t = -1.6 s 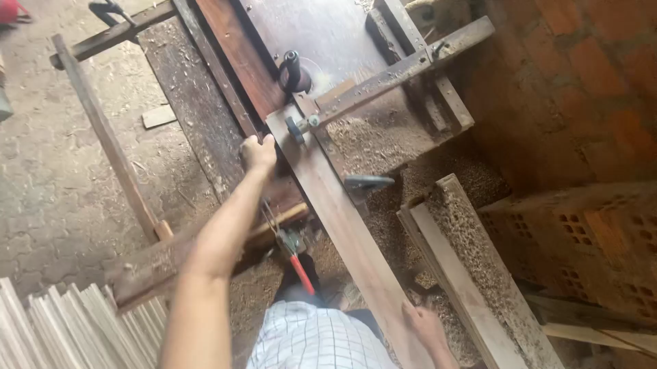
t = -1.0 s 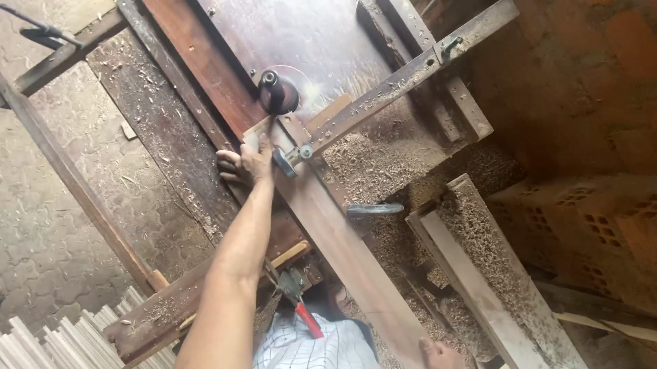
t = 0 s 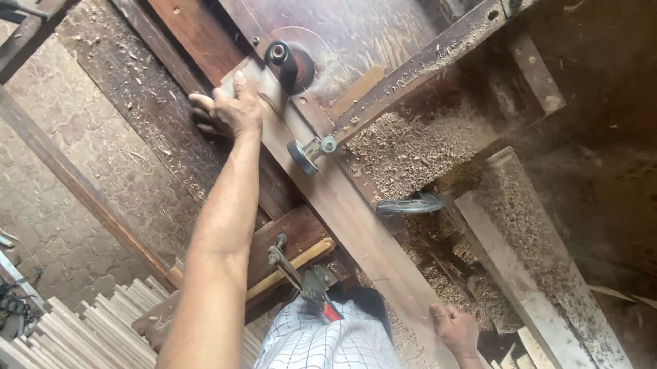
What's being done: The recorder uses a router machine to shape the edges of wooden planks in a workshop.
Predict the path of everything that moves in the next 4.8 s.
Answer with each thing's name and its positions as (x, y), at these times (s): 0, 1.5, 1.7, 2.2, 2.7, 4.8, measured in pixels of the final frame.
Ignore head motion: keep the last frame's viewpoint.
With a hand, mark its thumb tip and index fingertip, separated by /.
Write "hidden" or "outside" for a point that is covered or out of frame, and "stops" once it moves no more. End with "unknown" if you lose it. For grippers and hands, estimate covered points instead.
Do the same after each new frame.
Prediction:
pale wooden plank with a knot: (344, 215) (322, 199) (318, 194) (296, 146) (265, 91) (236, 70)
left hand: (244, 74)/(232, 87) (261, 121)/(243, 136) (259, 117)/(241, 132) (237, 63)/(225, 79) (206, 17)/(204, 37) (209, 12)/(198, 22)
right hand: (434, 310)/(446, 328) (450, 343)/(435, 333) (450, 340)/(434, 331) (436, 315)/(423, 305) (413, 287)/(403, 280) (291, 215)/(290, 187)

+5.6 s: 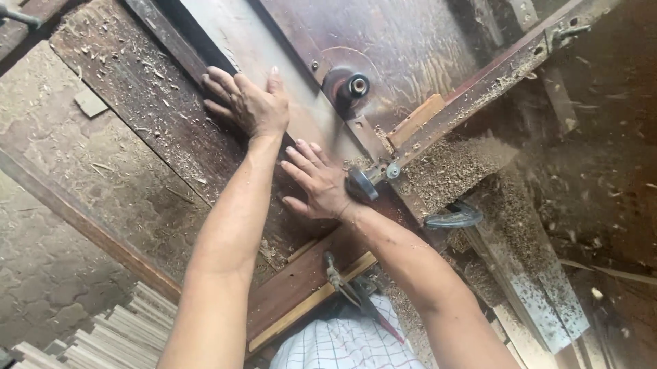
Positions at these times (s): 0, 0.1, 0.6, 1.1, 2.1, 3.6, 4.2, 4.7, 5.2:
pale wooden plank with a knot: (257, 56) (255, 34) outside outside outside hidden hidden hidden hidden
pale wooden plank: (536, 246) (536, 246) (536, 246) (536, 246) (536, 246) (536, 246) (532, 271) (527, 265) (509, 263)
left hand: (276, 70)/(239, 76) (263, 50)/(226, 57) (244, 16)/(207, 27) (252, 107)/(226, 107) (231, 189)/(217, 199) unknown
right hand: (286, 197)/(286, 160) (278, 179)/(278, 141) (262, 151)/(260, 113) (228, 217)/(218, 199) (368, 290)/(365, 278) (533, 301)/(519, 298) (537, 283)/(557, 273) (525, 292)/(549, 270) (527, 296)/(523, 287)

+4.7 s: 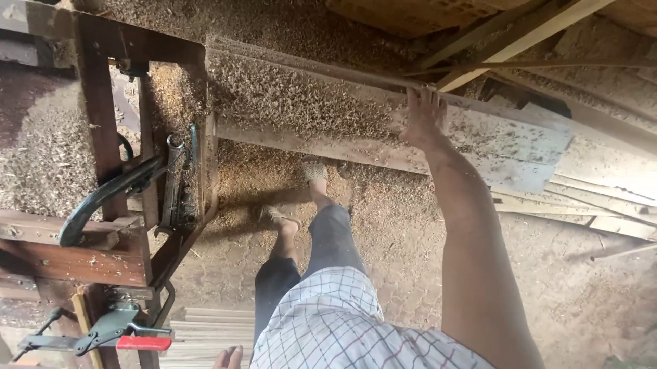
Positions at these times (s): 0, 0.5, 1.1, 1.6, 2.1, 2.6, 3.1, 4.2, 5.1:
pale wooden plank: (385, 103) (364, 119) (266, 244) (148, 361) outside outside outside hidden outside
red-handled toggle clamp: (108, 330) (108, 330) (108, 330) (108, 330) (108, 330) (108, 330) (125, 308) (106, 322) (131, 305)
left hand: (241, 350)/(239, 344) (238, 323)/(233, 321) outside outside outside outside outside unknown
right hand: (404, 137)/(410, 84) (405, 140)/(401, 131) (299, 306)/(310, 306) outside outside (27, 275)/outside (159, 341)/(165, 310) outside/(127, 349) outside/(135, 346)

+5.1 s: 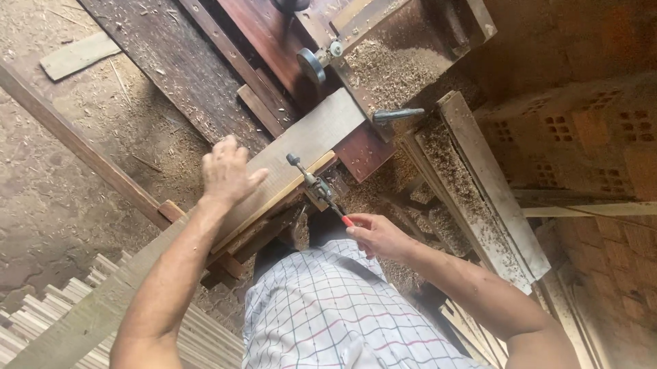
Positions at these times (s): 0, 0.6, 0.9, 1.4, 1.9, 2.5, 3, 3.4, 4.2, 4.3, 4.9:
pale wooden plank: (185, 241) (188, 225) (188, 225) (207, 202) (177, 172) (173, 134) (173, 119) (176, 114) (169, 109) (166, 110) (167, 103)
wooden sliding jig: (246, 220) (246, 220) (246, 220) (255, 188) (230, 161) (219, 137) (215, 131) (213, 129) (208, 129) (205, 131) (203, 127)
red-handled toggle clamp: (320, 190) (316, 188) (314, 189) (282, 136) stops
left hand: (271, 176)/(243, 162) (295, 191)/(276, 160) (294, 193)/(276, 159) (264, 213)/(248, 185) (236, 193)/(218, 164) (222, 172)/(205, 145) (218, 163)/(201, 134) (217, 160)/(199, 132) (215, 156)/(196, 129) (214, 156)/(196, 130) (209, 151)/(193, 123)
right hand: (348, 231)/(344, 220) (335, 231)/(335, 207) (325, 224)/(335, 219) (301, 134)/(295, 112) (279, 107)/(270, 78) (266, 81)/(260, 52) (262, 71)/(258, 44) (261, 68)/(259, 42) (256, 63)/(255, 40) stops

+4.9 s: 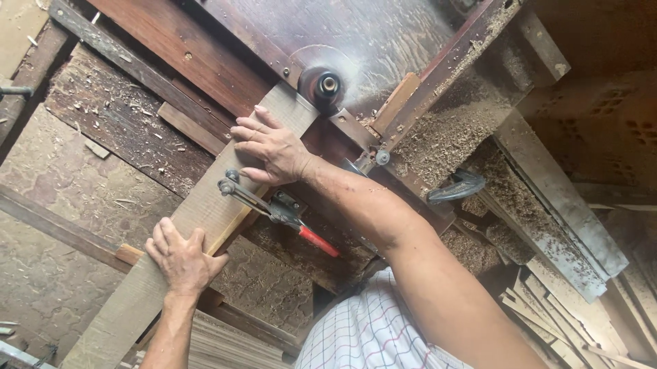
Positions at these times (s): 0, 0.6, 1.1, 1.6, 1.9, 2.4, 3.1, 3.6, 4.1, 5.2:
pale wooden plank: (172, 246) (153, 272) (143, 302) (138, 309) (195, 330) outside (536, 257) (478, 291) (448, 241) (432, 233)
wooden sliding jig: (214, 244) (204, 255) (194, 271) (203, 264) (260, 268) (361, 308) stops
red-handled toggle clamp: (282, 210) (282, 210) (269, 208) (273, 205) (340, 240) (434, 338) stops
left hand: (225, 258)/(203, 238) (217, 258)/(191, 237) (218, 261)/(192, 241) (192, 245)/(163, 240) (195, 307)/(193, 308) outside outside (484, 314)/(490, 326) (426, 259)/(415, 262) (325, 140)/(298, 151)
right hand: (246, 174)/(239, 147) (228, 172)/(220, 149) (283, 233)/(287, 225) (296, 227)/(299, 230) (363, 271)/(359, 248) (445, 334)/(433, 307) (522, 348)/(503, 306) (534, 329)/(534, 318) (518, 284)/(518, 291) (520, 275)/(521, 285)

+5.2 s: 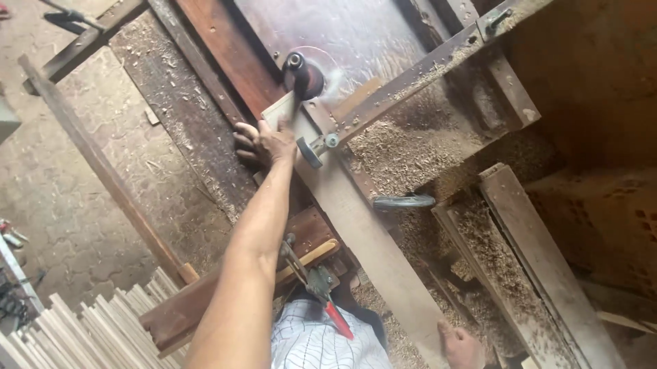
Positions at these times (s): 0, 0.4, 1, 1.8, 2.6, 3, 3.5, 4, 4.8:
pale wooden plank: (359, 236) (359, 228) (356, 195) (342, 190) (299, 148) (294, 119) (302, 109) (288, 120) (285, 90)
left hand: (283, 114)/(265, 121) (272, 98)/(259, 107) (271, 53)/(254, 63) (263, 80)/(231, 91) (260, 87)/(252, 100) (245, 51)/(246, 68) (235, 16)/(221, 31) (311, 146)/(287, 154) (266, 65)/(245, 74)
right hand: (443, 321)/(447, 340) (436, 312)/(442, 333) (427, 287)/(431, 309) (428, 274)/(438, 282) (420, 319)/(412, 312) (405, 289)/(394, 287) (394, 253)/(385, 254) (346, 284)/(353, 260) (292, 214)/(293, 178)

